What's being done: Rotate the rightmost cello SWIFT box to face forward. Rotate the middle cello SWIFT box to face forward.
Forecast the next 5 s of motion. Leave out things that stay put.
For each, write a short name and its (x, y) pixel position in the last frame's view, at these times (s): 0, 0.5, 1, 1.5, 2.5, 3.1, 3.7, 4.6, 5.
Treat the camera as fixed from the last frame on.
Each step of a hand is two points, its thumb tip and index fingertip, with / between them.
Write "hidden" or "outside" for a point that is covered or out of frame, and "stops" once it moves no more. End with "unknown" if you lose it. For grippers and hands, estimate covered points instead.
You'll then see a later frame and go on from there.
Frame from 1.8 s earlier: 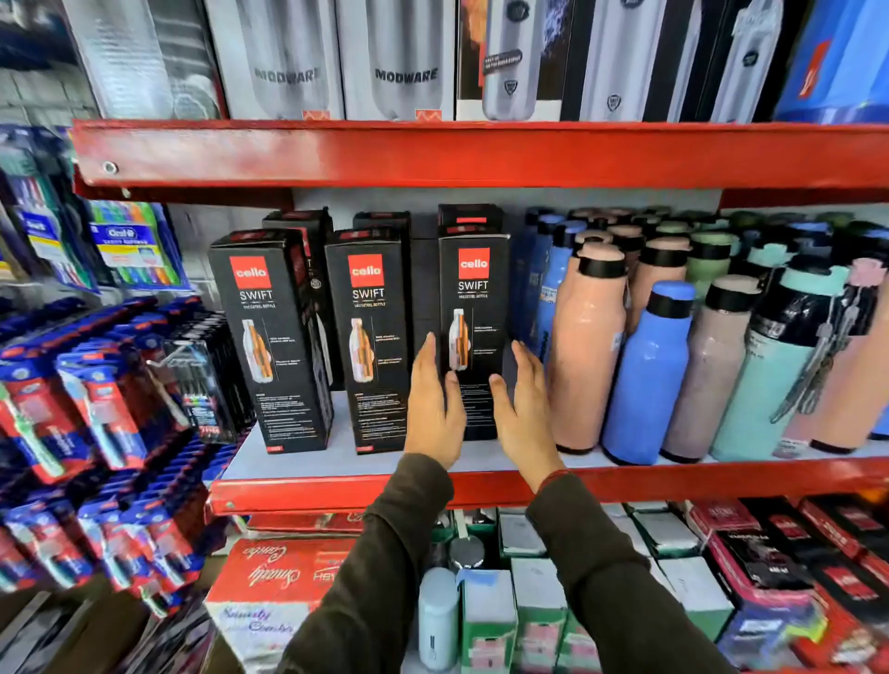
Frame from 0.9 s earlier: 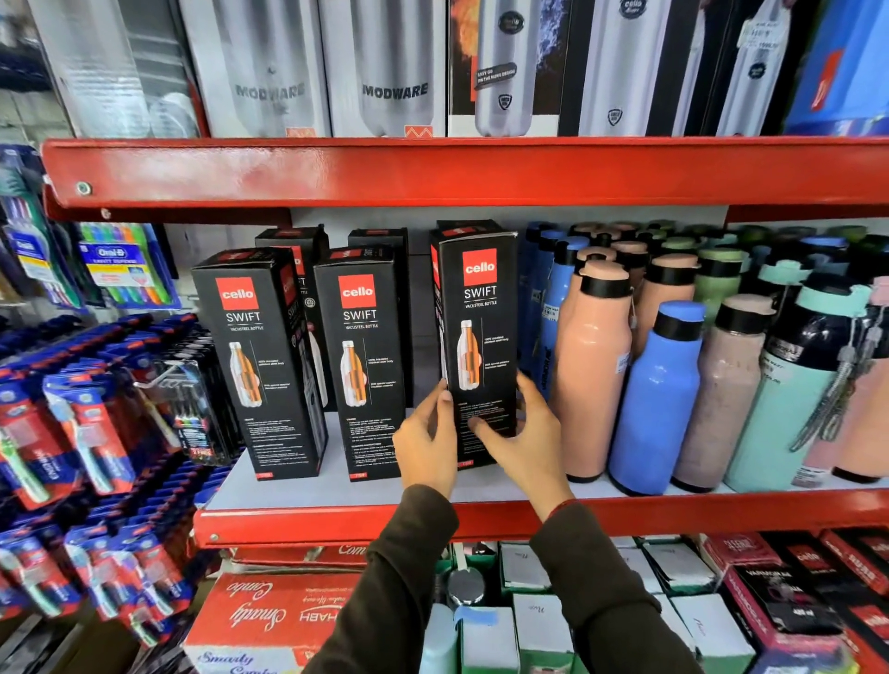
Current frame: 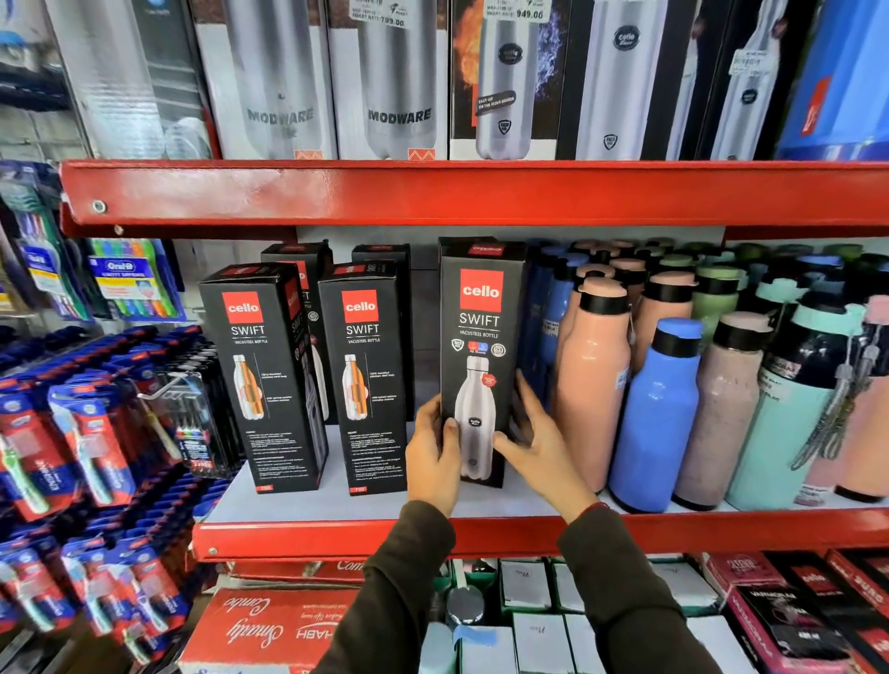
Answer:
black cello SWIFT bottle box: (368, 379) (368, 379) (368, 379) (368, 379) (374, 373) (380, 361) (367, 373) (375, 374) (368, 373)
left hand: (450, 422)/(447, 398) (449, 438)/(442, 405) (448, 438)/(442, 407) (448, 442)/(435, 409) (335, 430)/(337, 409) (323, 430)/(329, 404) (337, 449)/(334, 430) (343, 450)/(340, 425) (297, 445)/(300, 418)
right hand: (492, 439)/(512, 372) (499, 436)/(508, 379) (499, 437)/(506, 405) (497, 436)/(506, 429) (377, 452)/(398, 408) (348, 447)/(393, 398) (381, 448)/(384, 390) (391, 445)/(401, 413) (357, 448)/(356, 426)

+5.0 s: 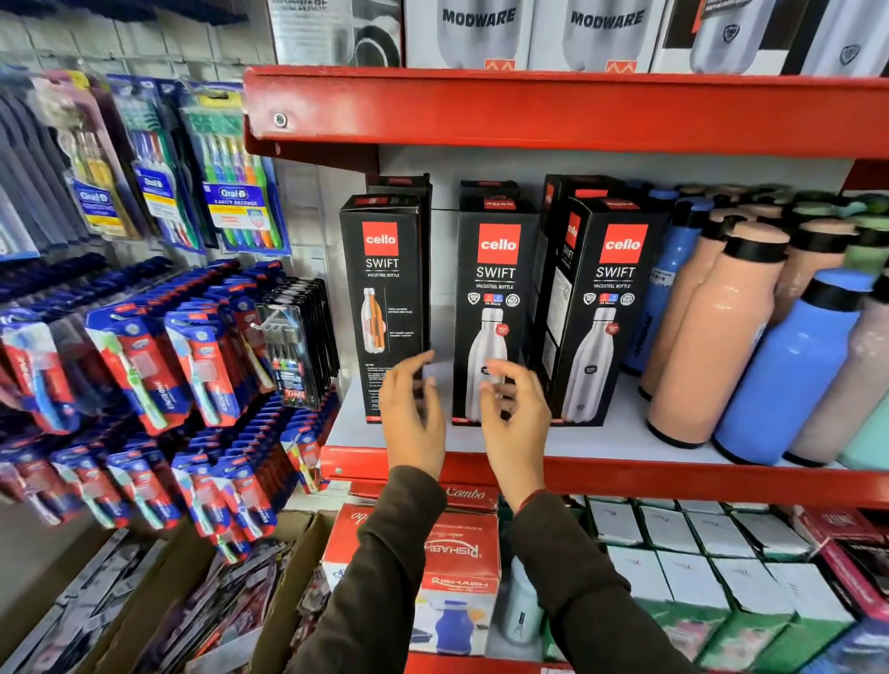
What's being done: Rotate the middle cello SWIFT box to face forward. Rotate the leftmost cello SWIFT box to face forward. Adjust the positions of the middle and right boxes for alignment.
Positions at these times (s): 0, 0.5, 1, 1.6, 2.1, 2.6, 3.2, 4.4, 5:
black cello SWIFT bottle box: (388, 313) (391, 315) (388, 310) (377, 295) (380, 307) (387, 310) (387, 322) (373, 329) (373, 329)
left hand: (428, 378)/(431, 353) (365, 372)/(354, 344) (351, 363)/(358, 344) (339, 356)/(333, 325) (348, 368)/(350, 341) (357, 370)/(356, 344) (353, 388)/(348, 360) (429, 398)/(437, 366) (455, 371)/(448, 356)
right hand: (486, 385)/(486, 363) (415, 380)/(422, 345) (388, 386)/(416, 349) (360, 379)/(406, 326) (395, 383)/(414, 331) (407, 383)/(419, 339) (409, 388)/(420, 362) (514, 383)/(524, 351) (511, 378)/(518, 360)

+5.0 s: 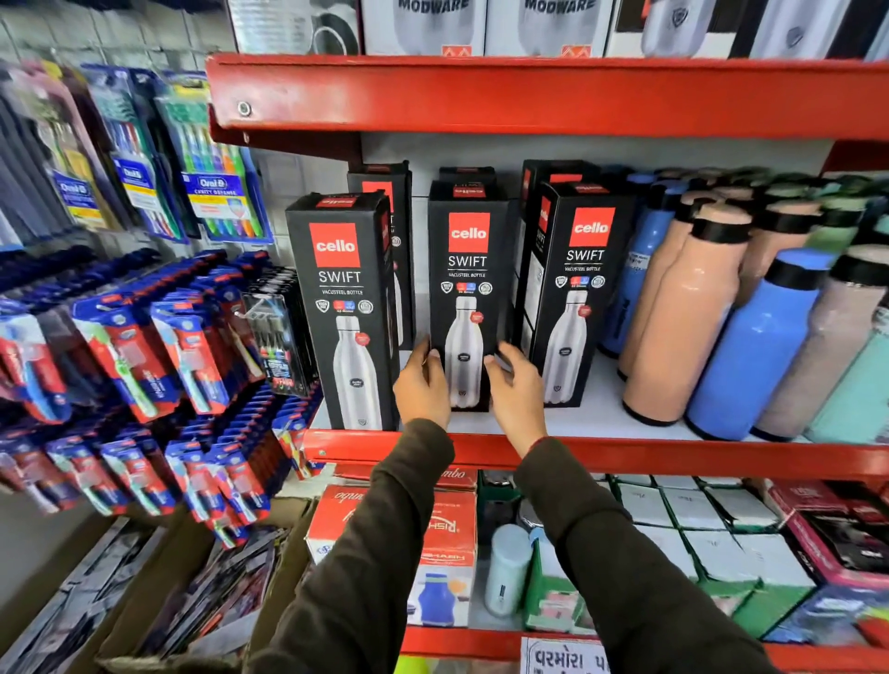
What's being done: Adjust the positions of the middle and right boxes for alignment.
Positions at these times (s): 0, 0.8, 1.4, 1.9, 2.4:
left hand: (432, 355)/(427, 340) (430, 382)/(422, 365) (525, 390)/(519, 355) (543, 352)/(529, 341) (540, 364)/(529, 353)
right hand: (487, 361)/(495, 344) (493, 390)/(495, 368) (576, 376)/(585, 348) (588, 356)/(591, 340) (596, 370)/(595, 355)

